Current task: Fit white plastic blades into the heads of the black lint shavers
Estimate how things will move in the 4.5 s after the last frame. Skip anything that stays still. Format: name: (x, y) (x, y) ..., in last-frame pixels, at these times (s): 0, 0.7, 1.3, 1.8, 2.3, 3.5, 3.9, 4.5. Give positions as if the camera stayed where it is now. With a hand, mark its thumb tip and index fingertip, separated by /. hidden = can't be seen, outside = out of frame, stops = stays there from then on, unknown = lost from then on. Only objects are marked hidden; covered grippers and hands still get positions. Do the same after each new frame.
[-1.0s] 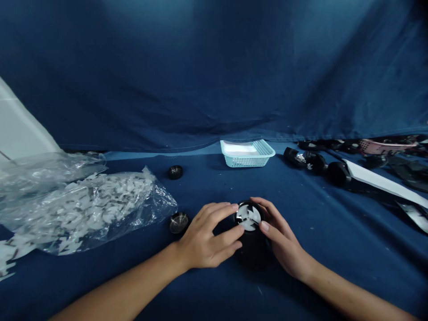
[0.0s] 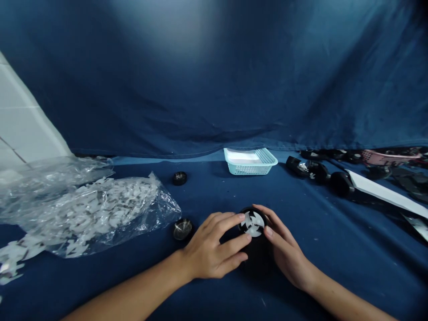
black lint shaver body: (256, 250) (255, 249) (255, 244) (255, 253) (252, 249) (244, 239) (243, 238) (249, 246)
round metal mesh cap with black rim: (183, 229) (183, 229) (187, 234) (197, 233) (196, 234) (196, 238) stops
white plastic blade: (252, 223) (251, 222) (248, 213) (241, 221) (240, 222) stops
left hand: (244, 256)/(250, 240) (241, 254)/(245, 238) (196, 241)/(202, 219) (199, 238)/(190, 242) (200, 243)/(190, 246) (197, 249)/(189, 248) (197, 251)/(189, 249) (201, 252)/(190, 250)
right hand: (265, 226)/(256, 208) (263, 225)/(256, 208) (260, 214)/(250, 208) (254, 221)/(244, 213) (252, 219)/(241, 214) (247, 219)/(238, 216) stops

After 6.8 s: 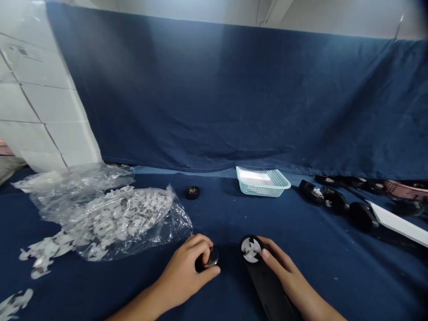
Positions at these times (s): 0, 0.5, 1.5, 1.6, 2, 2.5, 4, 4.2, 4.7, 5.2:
black lint shaver body: (265, 282) (267, 279) (271, 282) (270, 282) (270, 282) (267, 282) (268, 281) (270, 285) (272, 275) (269, 260)
round metal mesh cap with black rim: (210, 258) (210, 254) (209, 257) (208, 259) (206, 258) (206, 256) (239, 239) (245, 246) (231, 250) (228, 249)
white plastic blade: (251, 249) (251, 245) (256, 248) (255, 248) (254, 248) (253, 248) (254, 242) (258, 244) (270, 243) (272, 244)
left hand: (214, 266)/(203, 265) (215, 266)/(204, 265) (215, 268)/(203, 264) (215, 269)/(203, 263) (214, 266)/(203, 257) (213, 265)/(205, 257) (245, 250)/(246, 224) (253, 255)/(252, 227) (240, 252)/(243, 241) (236, 246)/(238, 244)
right hand: (261, 244)/(251, 239) (262, 246)/(253, 240) (265, 240)/(255, 238) (265, 241)/(255, 238) (265, 242)/(254, 240) (264, 244)/(254, 240) (266, 248)/(256, 236) (267, 247)/(256, 234) (275, 235)/(260, 230) (272, 237)/(259, 234)

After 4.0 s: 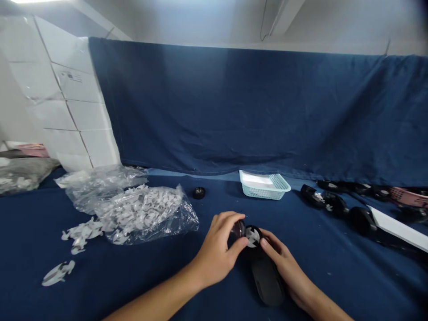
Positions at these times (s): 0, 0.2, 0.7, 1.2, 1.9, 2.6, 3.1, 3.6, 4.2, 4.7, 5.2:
black lint shaver body: (263, 269) (265, 272) (267, 264) (265, 253) (260, 254) (263, 277) (256, 266) (260, 246) (260, 245) (261, 256) (254, 255)
round metal mesh cap with black rim: (238, 231) (244, 237) (231, 240) (230, 242) (234, 237) (249, 247) (245, 245) (239, 237) (239, 239) (245, 245) (236, 255)
white plastic blade: (252, 236) (256, 238) (266, 238) (269, 240) (258, 236) hidden hidden hidden hidden hidden hidden
left hand: (243, 240)/(245, 219) (250, 245)/(250, 221) (239, 242)/(242, 234) (236, 239)/(239, 239) (239, 241)/(239, 222) (251, 263)/(255, 230) (245, 264)/(249, 227) (249, 245)/(246, 234) (252, 258)/(245, 231) (256, 268)/(248, 233) (243, 234)/(242, 254)
right hand: (262, 241)/(254, 232) (263, 239)/(254, 230) (271, 230)/(258, 228) (268, 233)/(258, 232) (263, 247)/(254, 227) (262, 260)/(256, 234) (264, 243)/(252, 232) (266, 268)/(264, 239) (265, 260)/(263, 235) (267, 253)/(258, 236) (258, 276)/(246, 266)

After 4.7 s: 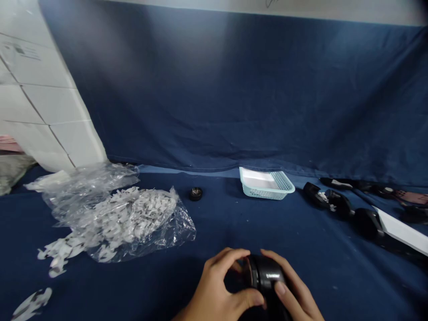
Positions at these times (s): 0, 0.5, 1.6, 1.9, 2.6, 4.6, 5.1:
black lint shaver body: (269, 285) (260, 286) (268, 295) (271, 293) (269, 297) outside (262, 293)
round metal mesh cap with black rim: (249, 272) (239, 285) (245, 269) (247, 268) (243, 270) (254, 309) (236, 249)
left hand: (263, 303)/(253, 255) (248, 260)/(246, 279) (254, 293)/(246, 244) (258, 305)/(249, 246) (256, 295)/(244, 247) outside/(268, 282) (244, 264)/(239, 240)
right hand: (276, 282)/(263, 256) (267, 313)/(253, 305) (267, 260)/(255, 250) (266, 261)/(254, 252) (266, 261)/(253, 253) (260, 290)/(247, 292) (262, 266)/(242, 294)

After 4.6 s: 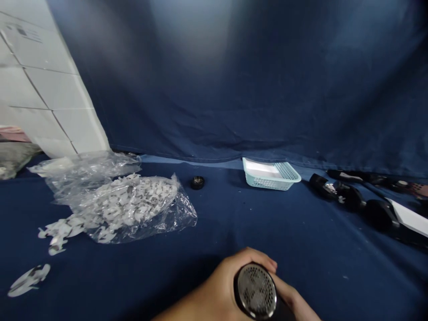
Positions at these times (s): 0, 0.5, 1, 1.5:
black lint shaver body: (278, 310) (264, 275) stops
round metal mesh cap with black rim: (255, 291) (237, 232) (247, 244) (247, 248)
left hand: outside/(272, 264) (245, 245)/(240, 223) (248, 265)/(248, 227) (249, 274)/(252, 231)
right hand: (263, 272)/(248, 275) (265, 249)/(242, 275) (286, 290)/(249, 242) (289, 297)/(250, 246)

